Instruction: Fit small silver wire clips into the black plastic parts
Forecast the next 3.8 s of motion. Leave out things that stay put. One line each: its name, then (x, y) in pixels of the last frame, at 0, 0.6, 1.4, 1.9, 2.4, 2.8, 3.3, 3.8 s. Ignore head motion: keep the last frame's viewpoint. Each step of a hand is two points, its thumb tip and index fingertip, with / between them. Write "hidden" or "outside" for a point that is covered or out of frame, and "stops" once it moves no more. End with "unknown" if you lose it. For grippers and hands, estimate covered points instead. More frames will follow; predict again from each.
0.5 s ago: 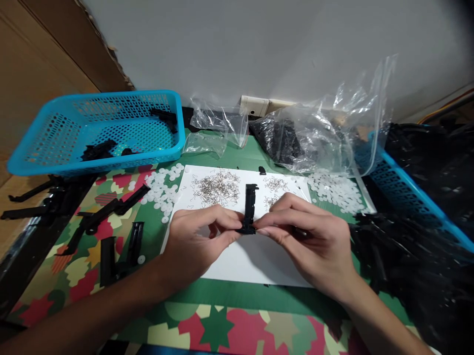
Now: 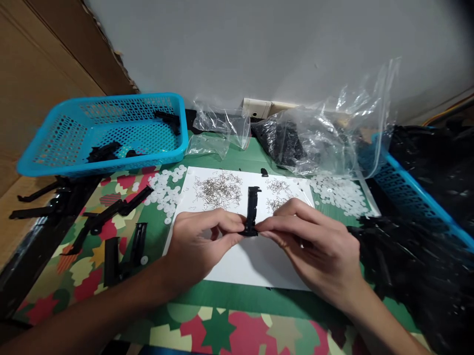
black plastic part: (252, 212) (252, 215) (264, 220) (261, 220) (255, 211) (249, 213) (252, 221) (251, 224)
left hand: (238, 227)/(239, 235) (248, 232)/(237, 239) (258, 235)/(242, 225) (247, 226)/(248, 220) (247, 218)/(246, 208) (244, 222)/(246, 211) (246, 234)/(243, 232) (244, 234)/(241, 238)
right hand: (268, 230)/(258, 232) (261, 229)/(254, 233) (280, 217)/(278, 212) (278, 219)/(270, 213) (280, 214)/(265, 213) (275, 214)/(259, 212) (290, 202)/(275, 195) (262, 216)/(260, 231)

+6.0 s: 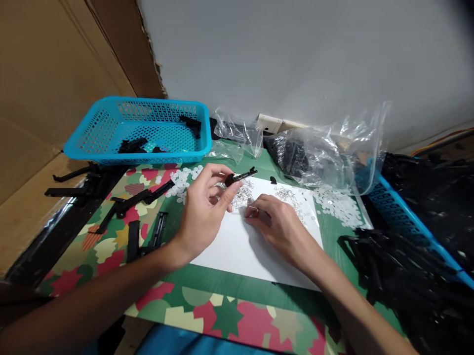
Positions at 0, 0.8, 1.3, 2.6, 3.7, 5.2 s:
black plastic part: (240, 177) (266, 198) (268, 204) (266, 211) stops
left hand: (244, 184)/(233, 178) (262, 225)/(268, 220) (259, 225)/(263, 225) (267, 215)/(268, 223) (263, 222)/(270, 228) (262, 224)/(265, 232)
right hand: (252, 216)/(246, 219) (273, 220)/(282, 213) (265, 220)/(274, 223) (280, 201)/(275, 204) (273, 213)/(268, 213) (280, 194)/(274, 198)

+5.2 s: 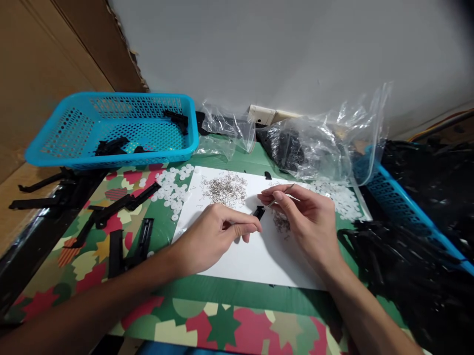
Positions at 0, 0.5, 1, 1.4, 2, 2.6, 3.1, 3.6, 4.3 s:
black plastic part: (258, 213) (258, 213) (258, 213) (261, 211) (340, 250) hidden hidden hidden hidden
black plastic part: (144, 239) (144, 239) (144, 239) (144, 239) (144, 239) (144, 239) (144, 239) (141, 240) (221, 222)
thin metal pin tool: hidden (280, 193) (278, 196) (302, 190) hidden hidden (301, 237) (301, 240) hidden
left hand: (256, 224)/(260, 232) (255, 226)/(260, 233) (253, 223)/(259, 233) (256, 219)/(261, 227) (258, 217)/(257, 203) (233, 183)/(237, 182) (132, 211)/(132, 206) (153, 225)/(149, 219) (244, 194)/(241, 193)
right hand: (274, 191)/(267, 196) (271, 195)/(263, 200) (268, 197)/(259, 200) (293, 190)/(280, 191) (374, 274)/(361, 264) (456, 284)/(441, 272) (293, 234)/(288, 235) (294, 237)/(291, 240) (295, 220)/(293, 218)

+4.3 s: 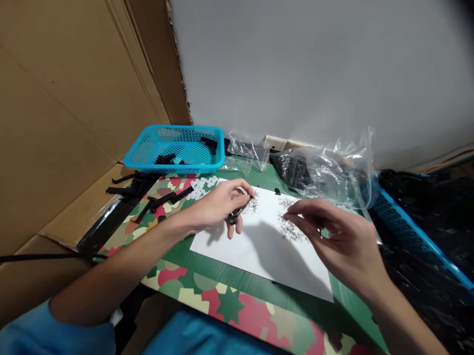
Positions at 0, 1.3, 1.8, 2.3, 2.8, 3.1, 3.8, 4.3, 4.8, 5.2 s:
black plastic part: (238, 210) (267, 207) (266, 206) (274, 207) (276, 211) (276, 213) (277, 207) (271, 203) (287, 233) (281, 239)
thin metal pin tool: hidden (295, 227) (303, 233) (313, 240) (298, 248) (302, 248) (294, 244) hidden hidden hidden
left hand: (255, 197)/(254, 197) (277, 213)/(278, 197) (276, 222)/(274, 194) (264, 221)/(274, 195) (257, 221)/(276, 213) (256, 223)/(275, 219) (260, 219)/(277, 205) (266, 208)/(272, 199) (278, 234)/(283, 227) (274, 238)/(277, 239)
right hand: (292, 219)/(290, 217) (284, 222)/(282, 214) (286, 222)/(282, 220) (290, 227)/(284, 220) (283, 232)/(275, 224) (283, 234)/(273, 223) (284, 231)/(278, 207) (298, 224)/(290, 213) (315, 209)/(302, 204) (301, 218)/(300, 224)

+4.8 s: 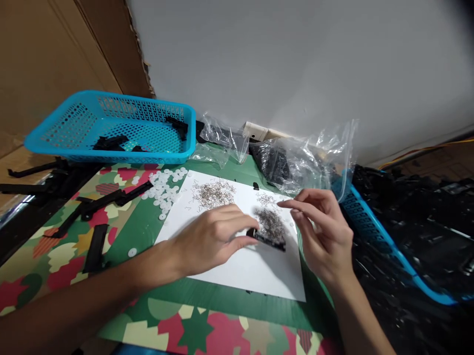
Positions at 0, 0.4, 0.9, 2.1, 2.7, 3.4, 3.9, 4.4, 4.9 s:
black plastic part: (266, 240) (258, 245) (256, 241) (252, 243) (251, 244) (263, 214) (233, 184) (239, 188) (217, 167)
thin metal pin tool: hidden hidden hidden hidden hidden hidden (263, 215) (263, 216) (238, 204)
left hand: (255, 239)/(260, 230) (250, 242)/(253, 242) (247, 238)/(247, 245) (247, 241)/(244, 247) (245, 240)/(246, 248) (252, 220)/(249, 211) (235, 187)/(231, 182) (239, 199)/(242, 199) (220, 177)/(221, 176)
right hand: (296, 210)/(282, 204) (281, 221)/(279, 227) (262, 231)/(259, 236) (264, 224)/(266, 236) (262, 229)/(263, 238) (298, 202)/(292, 210) (259, 219)/(259, 218) (258, 222)/(259, 226) (240, 213)/(235, 210)

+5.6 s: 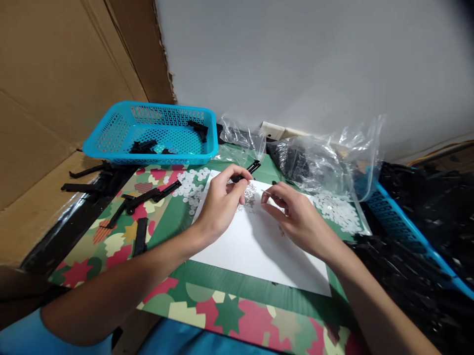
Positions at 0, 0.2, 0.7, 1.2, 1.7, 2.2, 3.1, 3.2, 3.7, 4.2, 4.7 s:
black plastic part: (247, 172) (246, 171) (247, 173) (249, 172) (259, 187) (275, 206) (268, 206) (266, 201) (264, 214) stops
thin metal pin tool: (255, 202) (254, 201) (250, 211) (254, 212) (282, 212) (283, 219) (296, 214) (296, 208) (285, 208) (279, 214) (284, 214)
left hand: (249, 180)/(251, 180) (248, 180)/(250, 180) (248, 183)/(251, 181) (248, 184)/(252, 183) (264, 193)/(267, 199) (281, 211)/(274, 222) (270, 212)/(273, 221) (267, 207)/(272, 214) (273, 227)/(267, 209) (275, 228)/(269, 215) (277, 228)/(269, 229)
right hand: (267, 202)/(264, 205) (261, 208)/(254, 209) (260, 211)/(257, 216) (261, 215)/(255, 217) (281, 211)/(276, 212) (289, 214)/(280, 214) (294, 215)/(286, 215) (294, 210)/(287, 211) (285, 208)/(277, 207) (279, 208)/(274, 212) (279, 207)/(275, 213)

